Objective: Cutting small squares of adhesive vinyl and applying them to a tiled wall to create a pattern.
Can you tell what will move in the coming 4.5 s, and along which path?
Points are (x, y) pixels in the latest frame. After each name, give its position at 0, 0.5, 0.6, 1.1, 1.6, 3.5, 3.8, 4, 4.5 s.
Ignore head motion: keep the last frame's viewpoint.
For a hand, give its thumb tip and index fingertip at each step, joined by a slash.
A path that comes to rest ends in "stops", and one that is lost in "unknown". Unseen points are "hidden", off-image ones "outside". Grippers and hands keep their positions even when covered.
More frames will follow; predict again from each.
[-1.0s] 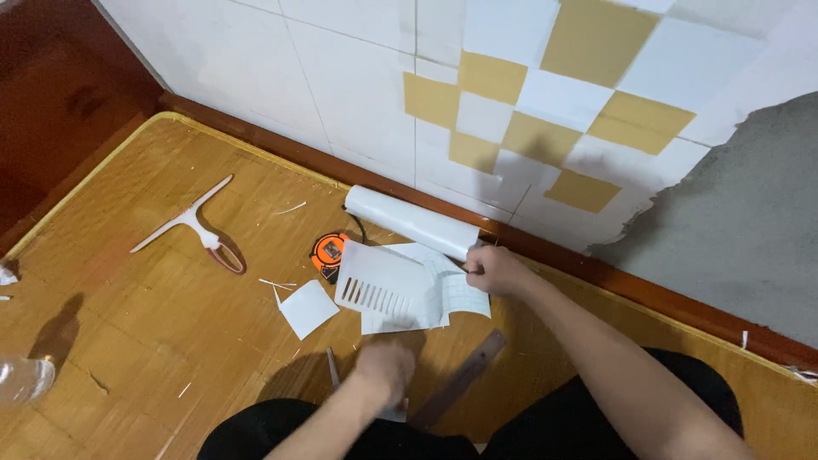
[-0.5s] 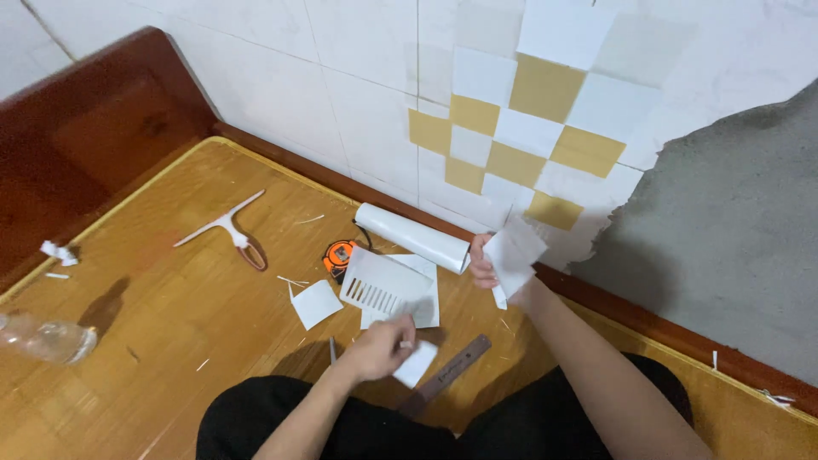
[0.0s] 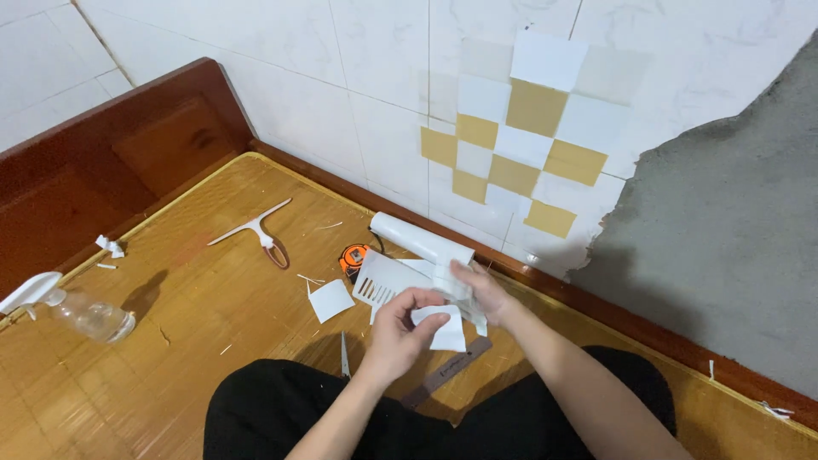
large white vinyl sheet: (422, 240) (422, 240) (422, 240) (422, 240) (422, 240) (428, 165) (411, 154) (331, 212) (489, 41)
small vinyl square with grid backing: (441, 328) (435, 345) (433, 349) (428, 362) (428, 362) (428, 362) (428, 362) (428, 362) hidden
white backing paper scrap: (456, 290) (484, 267) (483, 268) hidden hidden hidden hidden hidden hidden
left hand: (448, 320)/(442, 302) (418, 361)/(424, 351) (450, 360)/(444, 315) (405, 299)/(408, 305) (315, 275)/(310, 297) unknown
right hand: (456, 263)/(445, 272) (478, 275)/(467, 251) (475, 276)/(468, 251) (432, 284)/(382, 312) (417, 296)/(404, 311) (477, 204)/(449, 218) (442, 229)/(428, 237) (401, 276)/(402, 283) (522, 123)/(499, 144)

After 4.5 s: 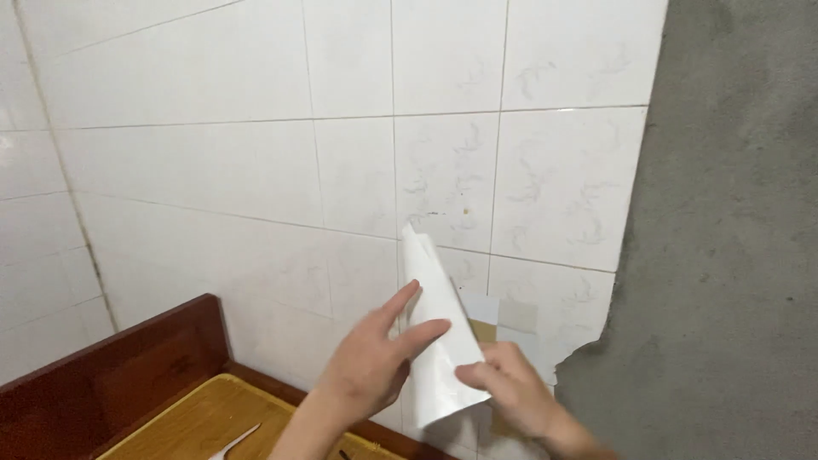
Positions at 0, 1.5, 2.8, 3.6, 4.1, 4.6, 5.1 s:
large white vinyl sheet: (438, 330) (462, 341) (448, 305) (598, 200) (602, 208) (604, 215) (595, 237)
left hand: (409, 362)/(438, 327) (482, 326)/(442, 289) (378, 287)/(364, 284) (515, 281)/(486, 270) (549, 327)/(551, 270) (537, 439)/(537, 395) (508, 243)/(483, 236)
right hand: (465, 378)/(453, 390) (521, 324)/(479, 304) (528, 300)/(527, 295) (548, 228)/(550, 170) (549, 230)/(539, 169) (545, 253)/(542, 195) (533, 268)/(530, 217)

